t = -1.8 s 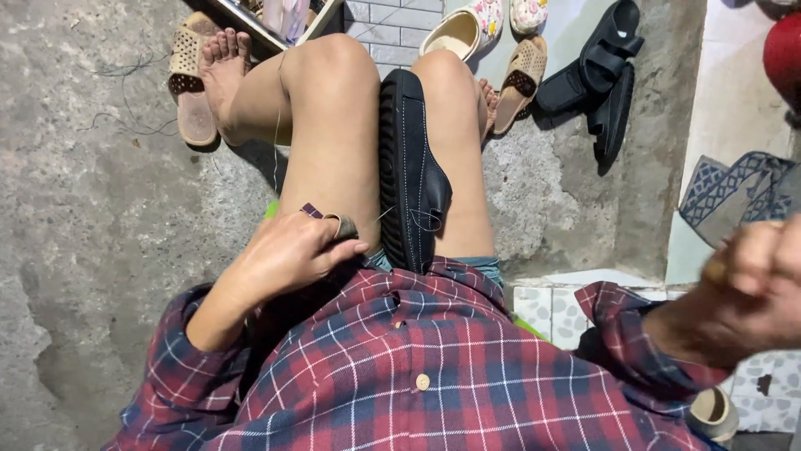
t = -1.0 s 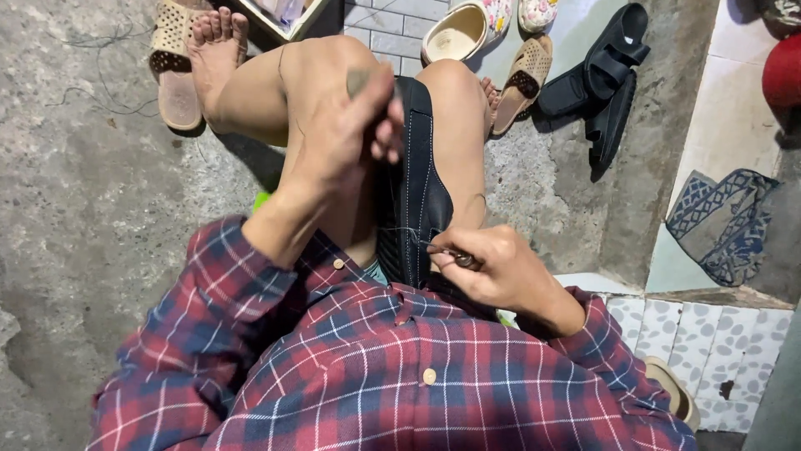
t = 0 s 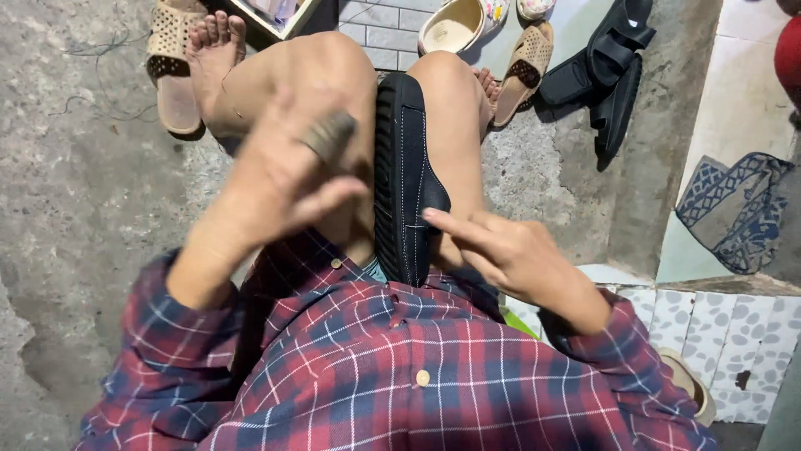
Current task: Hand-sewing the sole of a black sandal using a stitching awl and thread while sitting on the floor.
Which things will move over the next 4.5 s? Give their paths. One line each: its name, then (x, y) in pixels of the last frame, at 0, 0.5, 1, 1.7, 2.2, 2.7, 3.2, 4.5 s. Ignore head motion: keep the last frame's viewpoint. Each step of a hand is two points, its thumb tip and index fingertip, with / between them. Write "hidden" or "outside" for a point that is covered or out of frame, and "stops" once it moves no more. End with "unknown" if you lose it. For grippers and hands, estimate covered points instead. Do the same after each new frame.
wooden-handled stitching awl: hidden hidden hidden hidden hidden (465, 245) (467, 220) (461, 246)
dark sewing thread: (416, 225) (250, 138) (250, 138) (273, 196) (283, 195) (422, 224) (441, 210) (412, 215)
left hand: (353, 187)/(350, 113) (396, 256)/(384, 157) (399, 257)/(364, 192) (350, 254)/(341, 255) (375, 236)/(360, 228) (351, 196)/(335, 206) (433, 221)/(443, 208) (355, 98)/(376, 134)
right hand: (471, 247)/(436, 211) (460, 244)/(419, 213) (448, 253)/(409, 220) (433, 239)/(409, 221) (434, 239)/(408, 221) (508, 266)/(476, 241) (475, 234)/(474, 239) (445, 244)/(439, 235)

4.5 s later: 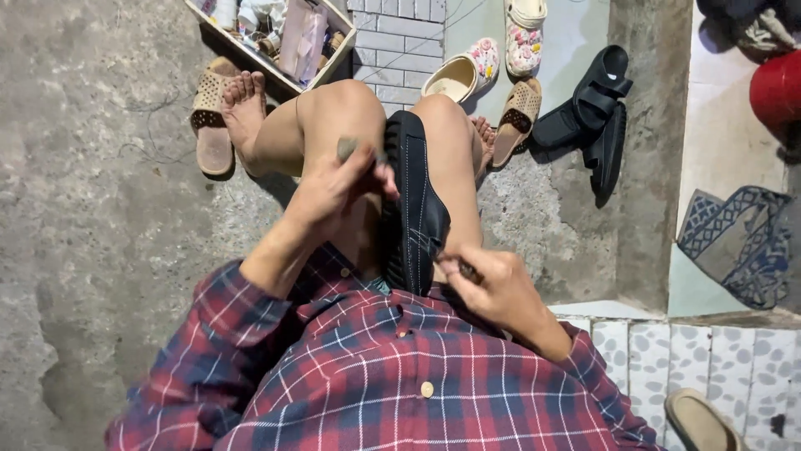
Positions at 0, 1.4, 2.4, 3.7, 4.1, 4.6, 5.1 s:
black sandal with white stitching: (411, 203) (430, 184) (453, 237) (453, 237) (448, 246) (444, 242) (439, 237)
wooden-handled stitching awl: (463, 268) (457, 228) (525, 229) (494, 195) (473, 205) stops
dark sewing thread: (419, 243) (494, 203) (446, 234) (418, 233) (330, 213) (359, 234) (344, 227)
left hand: (366, 144)/(384, 172) (443, 61)/(432, 91) (128, 75)/(119, 55) (320, 207)/(332, 147) (397, 255)/(418, 200) (341, 243)/(349, 213) (86, 194)/(70, 192)
right hand: (448, 266)/(443, 259) (435, 240)/(439, 195) (511, 237)/(512, 225) (481, 191)/(477, 168) (453, 206)/(445, 184) stops

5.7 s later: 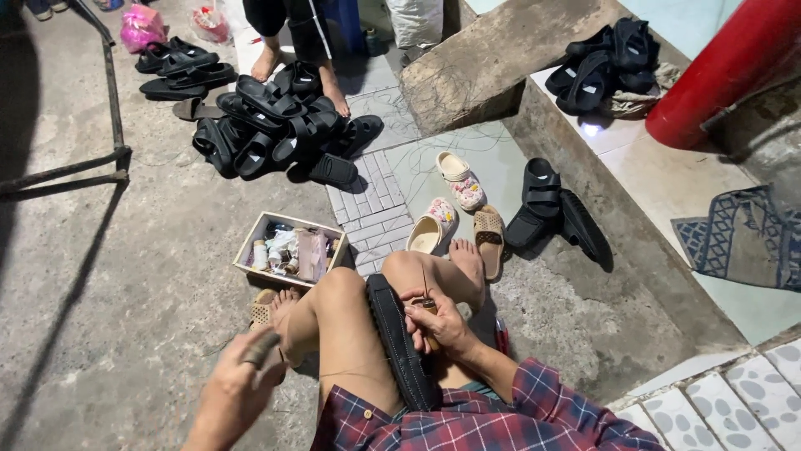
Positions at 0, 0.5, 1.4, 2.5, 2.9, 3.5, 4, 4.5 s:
black sandal with white stitching: (400, 342) (400, 331) (380, 324) (360, 327) (366, 330) (363, 327) (366, 320) (366, 320)
wooden-handled stitching awl: (427, 304) (440, 316) hidden hidden hidden hidden (433, 349) (436, 341)
dark sewing thread: (350, 375) (337, 375) (313, 376) (313, 376) (295, 394) (384, 369) (415, 355) (424, 344)
left hand: (284, 370)/(275, 335) (404, 384)/(378, 308) (398, 384)/(368, 307) (370, 382)/(354, 359) (353, 383)/(362, 379) (368, 371)/(357, 366) (347, 356)/(335, 338) (395, 347)/(387, 364)
right hand: (411, 309)/(402, 297) (436, 309)/(428, 278) (428, 353)/(394, 340) (412, 362)/(384, 350) (416, 361)/(384, 352) (432, 361)/(396, 349) (449, 355)/(432, 351) (442, 345)/(441, 343)

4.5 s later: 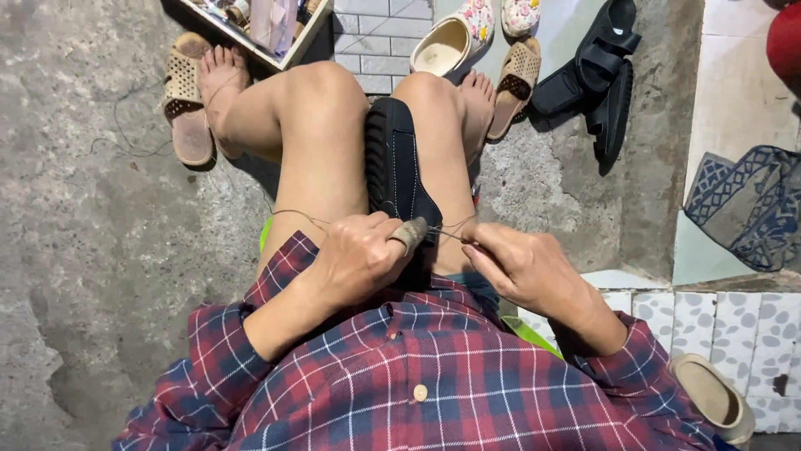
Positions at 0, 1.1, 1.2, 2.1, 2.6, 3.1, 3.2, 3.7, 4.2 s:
black sandal with white stitching: (398, 188) (398, 188) (398, 188) (398, 188) (398, 188) (398, 188) (398, 188) (396, 200) (388, 204)
wooden-handled stitching awl: (463, 241) (444, 249) (441, 249) (430, 242) (438, 257) (445, 233) (446, 231) (425, 225) hidden
dark sewing thread: (438, 231) (415, 232) (415, 233) (403, 232) (402, 242) (406, 237) (406, 234) (339, 208) (278, 195)
left hand: (413, 235)/(393, 249) (380, 239)/(357, 261) (382, 240)/(358, 263) (342, 168)/(358, 199) (349, 105)/(367, 146) (403, 17)/(410, 61) (397, 12)/(408, 46) (310, 128)/(273, 116) (390, 266)/(381, 149)
right hand: (471, 250)/(467, 243) (449, 259)/(459, 258) (445, 260)/(454, 263) (428, 256)/(421, 238) (420, 265)/(419, 255) (421, 250)/(419, 251) (420, 247)/(419, 248) (453, 246)/(428, 217) (444, 252)/(410, 221)

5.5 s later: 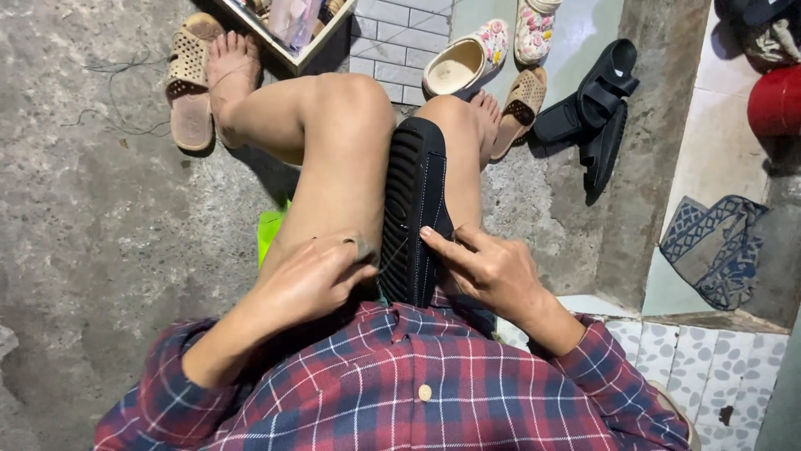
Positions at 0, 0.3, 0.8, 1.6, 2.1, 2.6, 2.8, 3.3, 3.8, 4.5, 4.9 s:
wooden-handled stitching awl: hidden hidden (408, 233) (492, 247) (461, 251) (456, 256) (462, 252) (478, 243) (462, 256) (445, 219) hidden
dark sewing thread: (393, 257) (287, 243) (401, 237) (479, 225) (438, 235) (434, 241) (443, 238) (444, 232) (420, 240) (361, 179) (321, 159)
left hand: (375, 278)/(356, 278) (396, 262)/(405, 257) (400, 249)/(394, 236) (438, 237)/(447, 225) (415, 249)/(396, 256) (411, 258)/(397, 257) (401, 252)/(410, 229) (373, 237)/(391, 224) (428, 48)/(429, 86) (290, 82)/(269, 63) (409, 255)/(391, 193)
right hand: (447, 254)/(420, 234) (448, 254)/(421, 234) (456, 259)/(423, 234) (500, 264)/(485, 250) (462, 259)/(462, 248) (459, 264)/(459, 256) (538, 272)/(524, 272) (463, 250)/(464, 211) (436, 272)/(437, 267) (475, 249)/(454, 214) (466, 253)/(439, 217)

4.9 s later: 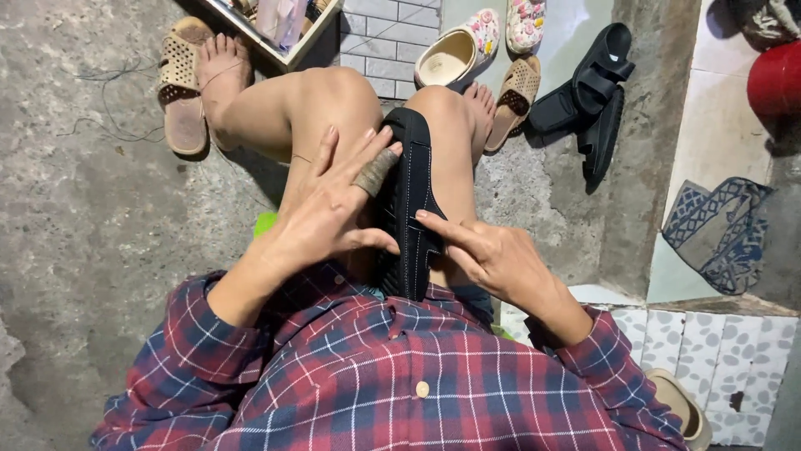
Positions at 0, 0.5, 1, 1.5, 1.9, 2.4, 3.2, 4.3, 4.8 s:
black sandal with white stitching: (409, 203) (405, 210) (409, 217) (421, 211) (420, 216) (418, 219) (415, 218) (415, 221) (411, 202)
dark sewing thread: (300, 158) (300, 158) hidden hidden hidden (301, 238) (369, 213) (294, 248) (394, 221)
left hand: (392, 254)/(372, 192) (402, 261)/(379, 198) (400, 260)/(378, 200) (354, 256)/(368, 248) (396, 263)/(409, 256) (385, 242)/(390, 217) (362, 224)/(363, 198) (370, 228)/(380, 206) (392, 227)/(377, 217)
right hand: (452, 249)/(423, 214) (446, 256)/(413, 221) (431, 245)/(405, 222) (445, 241)/(427, 210) (445, 238)/(425, 208) (440, 243)/(422, 217) (438, 245)/(419, 221) (439, 245)/(418, 222) (456, 244)/(426, 216)

